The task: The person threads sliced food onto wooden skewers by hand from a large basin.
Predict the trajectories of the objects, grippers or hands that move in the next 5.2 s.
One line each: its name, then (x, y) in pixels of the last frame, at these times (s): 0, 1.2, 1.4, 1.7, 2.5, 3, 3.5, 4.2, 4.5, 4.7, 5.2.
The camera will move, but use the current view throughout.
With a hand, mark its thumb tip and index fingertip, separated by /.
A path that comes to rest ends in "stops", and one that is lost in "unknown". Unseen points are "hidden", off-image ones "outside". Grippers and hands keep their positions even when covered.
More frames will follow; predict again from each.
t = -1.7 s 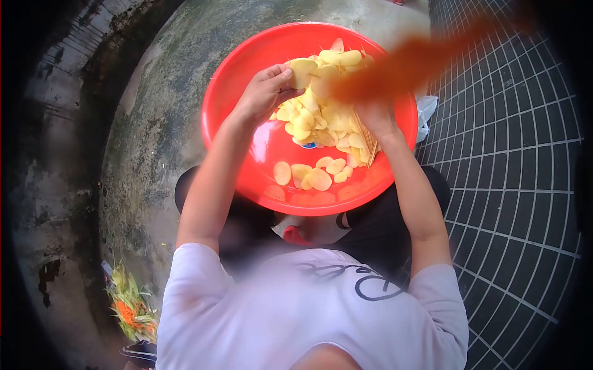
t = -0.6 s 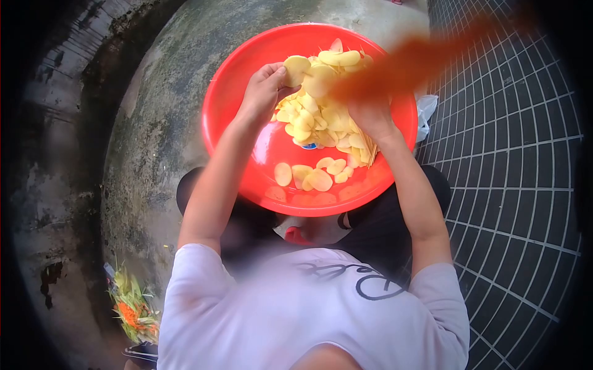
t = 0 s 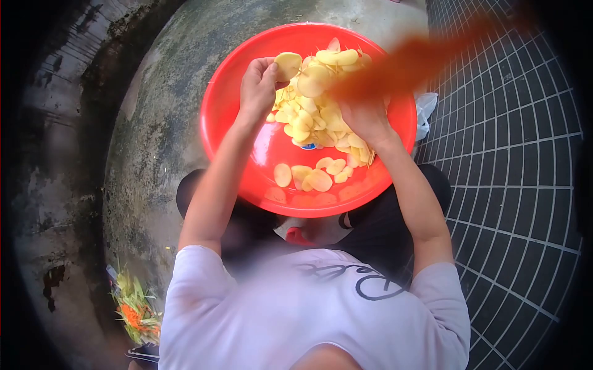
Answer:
wooden skewer with potato slices: (314, 80) (319, 84) (319, 85) (319, 86) (322, 87) (316, 84) (318, 91) (316, 92) (315, 94) (316, 90) (316, 89)
large oval potato slice: (287, 67) (294, 72) (294, 74) (296, 76) (300, 76) (293, 68) (292, 74) (287, 78) (286, 77) (286, 71) (288, 68)
left hand: (275, 62)/(279, 61) (281, 67)/(292, 69) (282, 69)/(294, 71) (283, 70)/(296, 72) (289, 71)/(297, 72) (303, 81)/(293, 66) (314, 98)/(310, 93) (314, 97)/(309, 87) (315, 105)/(312, 96) (313, 96)/(308, 88) (278, 68)/(285, 60)
right hand: (339, 94)/(334, 86) (342, 94)/(340, 88) (343, 94)/(341, 88) (346, 93)/(343, 87) (336, 103)/(338, 97) (326, 105)/(327, 99) (327, 109)/(331, 107) (334, 108)/(337, 106) (330, 112)/(333, 109) (329, 107)/(332, 105) (330, 104)/(333, 103)

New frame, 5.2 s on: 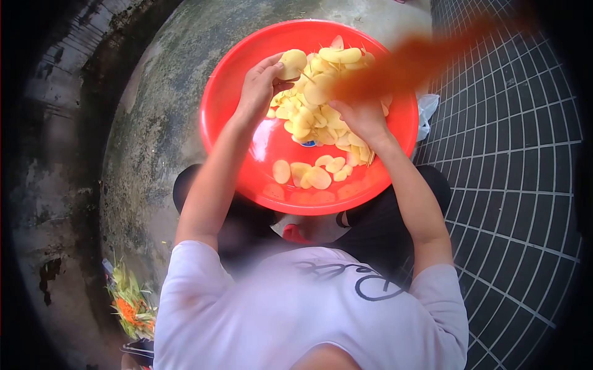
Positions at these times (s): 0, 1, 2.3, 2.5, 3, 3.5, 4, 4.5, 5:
wooden skewer with potato slices: (319, 86) (314, 83) (345, 55) (346, 63) stops
large oval potato slice: (291, 64) (287, 73) (341, 40) hidden hidden hidden hidden hidden hidden
round potato slice: (300, 171) (300, 171) (300, 171) (300, 171) (300, 171) (301, 167) (299, 109) (296, 90) (295, 92)
left hand: (281, 64)/(289, 55) (299, 83)/(305, 78) (299, 97)/(296, 91) (288, 124)/(283, 118) (291, 170)/(287, 159) (301, 160)/(302, 153) (292, 105)/(292, 99) (290, 81)/(292, 78) (289, 83)/(293, 80)
right hand: (333, 102)/(336, 101) (332, 109)/(337, 109) (351, 69)/(356, 72) (352, 68)/(353, 71) (366, 99)/(372, 94) (363, 123)/(363, 119) (341, 118)/(344, 119) (338, 119)/(338, 114) (336, 119)/(336, 114)

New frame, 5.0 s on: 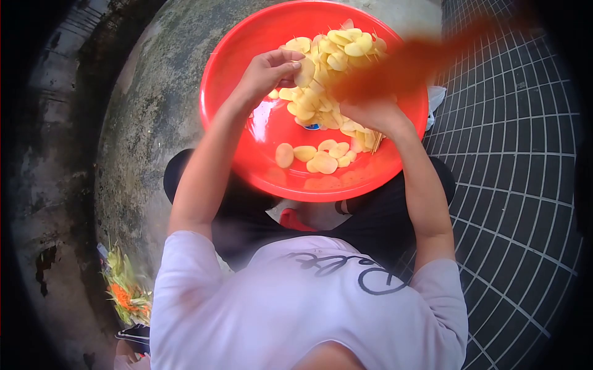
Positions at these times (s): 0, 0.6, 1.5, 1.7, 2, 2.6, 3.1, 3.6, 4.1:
left hand: (298, 62)/(301, 59) (299, 61)/(302, 57) (296, 64)/(306, 53) (299, 69)/(306, 53) (307, 79)/(311, 62) (306, 75)/(311, 59) (302, 76)/(310, 59) (300, 72)/(308, 55) (305, 70)/(311, 60)
right hand: (345, 103)/(345, 97) (344, 98)/(345, 93) (342, 93)/(341, 91) (342, 92)/(342, 90) (341, 95)/(341, 92) (345, 97)/(341, 92) (344, 100)/(328, 85) stops

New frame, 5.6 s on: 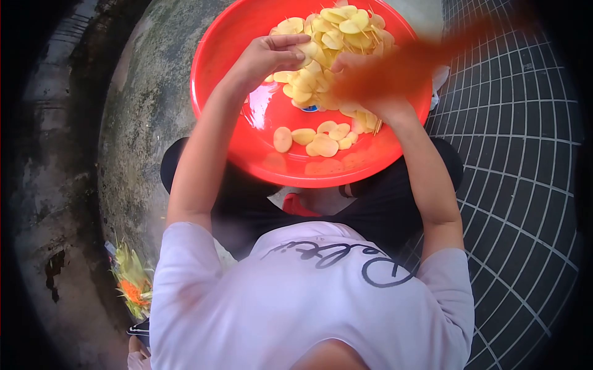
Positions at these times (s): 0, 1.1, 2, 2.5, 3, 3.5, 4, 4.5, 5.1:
thin wooden skewer: (329, 68) (328, 69) (327, 70) (330, 73) (328, 79) (352, 70) (353, 70) (351, 73) (352, 64)
round potato slice: (309, 54) (308, 56) (302, 62) (305, 68) (318, 76) (360, 71) (360, 72) (357, 75) (358, 68)
left hand: (303, 56)/(307, 40) (308, 64)/(311, 41) (306, 68)/(312, 50) (309, 72)/(313, 55) (325, 82)/(328, 68) (325, 108)/(325, 97) (321, 145)/(322, 135) (332, 141)/(336, 125) (333, 99)/(335, 95)
right hand: (342, 76)/(339, 72) (348, 76)/(346, 70) (343, 72)/(346, 73) (346, 73)/(349, 74) (334, 85)/(338, 85) (381, 79)/(381, 78) (383, 77)/(380, 81) (379, 78)/(377, 80) (380, 73)/(378, 75)

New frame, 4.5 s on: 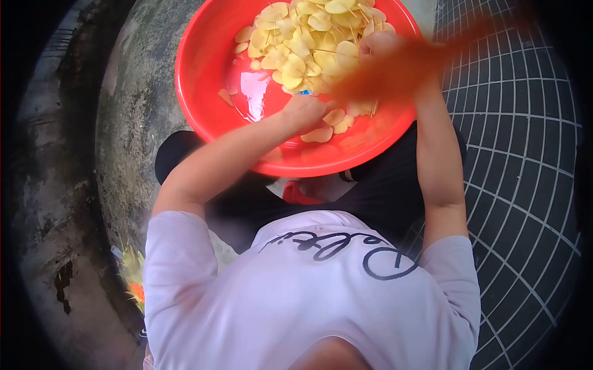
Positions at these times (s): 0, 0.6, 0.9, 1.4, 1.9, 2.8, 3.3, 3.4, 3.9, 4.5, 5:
thin wooden skewer: (341, 53) (341, 44) (333, 41) (335, 43) (334, 38) (297, 44) (293, 40) (296, 41) (297, 45) stops
round potato slice: (347, 55) (348, 47) (341, 44) (342, 46) (338, 40) (309, 46) (307, 48) (306, 48) (304, 51) (300, 49) (300, 46)
oval potato slice: hidden (334, 119) (334, 119) (340, 116) (345, 113) (268, 41) (255, 32) (258, 33) stops
left hand: (326, 126)/(330, 108) (324, 81)/(326, 77) (330, 104)/(332, 95) (329, 123)/(332, 112) (350, 124)/(345, 109) (261, 44)/(267, 38) (249, 37)/(254, 29) (253, 37)/(258, 30) (248, 35)/(258, 33) (254, 35)/(257, 38) (249, 34)/(257, 37)
right hand: (371, 56)/(369, 58) (371, 51)/(370, 53) (366, 49)/(365, 51) (367, 47)/(365, 48) (362, 41)/(364, 44) (337, 50)/(335, 47) (336, 48)/(337, 47) (336, 47)/(336, 46) (329, 56)/(330, 55) (327, 51)/(330, 52) (324, 53)/(327, 52)

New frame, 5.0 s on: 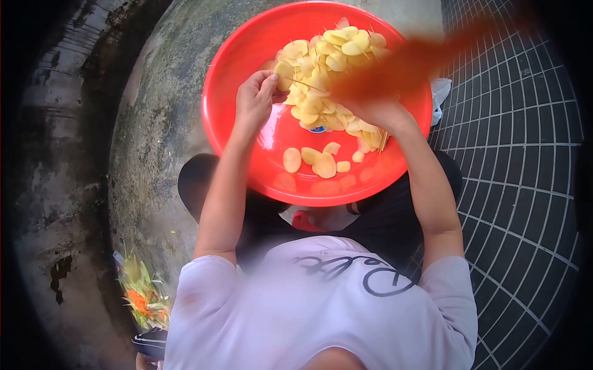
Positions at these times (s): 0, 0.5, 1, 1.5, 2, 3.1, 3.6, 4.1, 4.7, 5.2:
thin wooden skewer: (313, 87) (311, 87) (313, 87) (317, 90) (315, 91) (314, 94) (312, 95) (318, 90) (323, 82) (324, 81)
round potato slice: (320, 89) (319, 92) (321, 94) (324, 99) (323, 101) (322, 103) (321, 104) (324, 96) (327, 88) (329, 88)
oval potato slice: (284, 75) (283, 76) (286, 76) (292, 81) (293, 82) (296, 85) (296, 87) (305, 80) (308, 76) (309, 74)
left hand: (275, 73)/(281, 76) (274, 74)/(282, 76) (277, 76)/(284, 74) (285, 83)/(289, 77) (283, 86)/(289, 83) (286, 88)/(291, 89) (287, 90)/(292, 91) (305, 97)/(306, 93) (337, 151)/(325, 144) (322, 139)/(320, 131)
right hand: (340, 96)/(342, 95) (337, 97)/(338, 94) (338, 99)/(339, 98) (340, 102)/(344, 102) (339, 104)/(343, 104) (337, 107)/(342, 107) (337, 108)/(340, 108) (342, 100)/(346, 101) (348, 92)/(348, 90) (354, 90)/(353, 89)

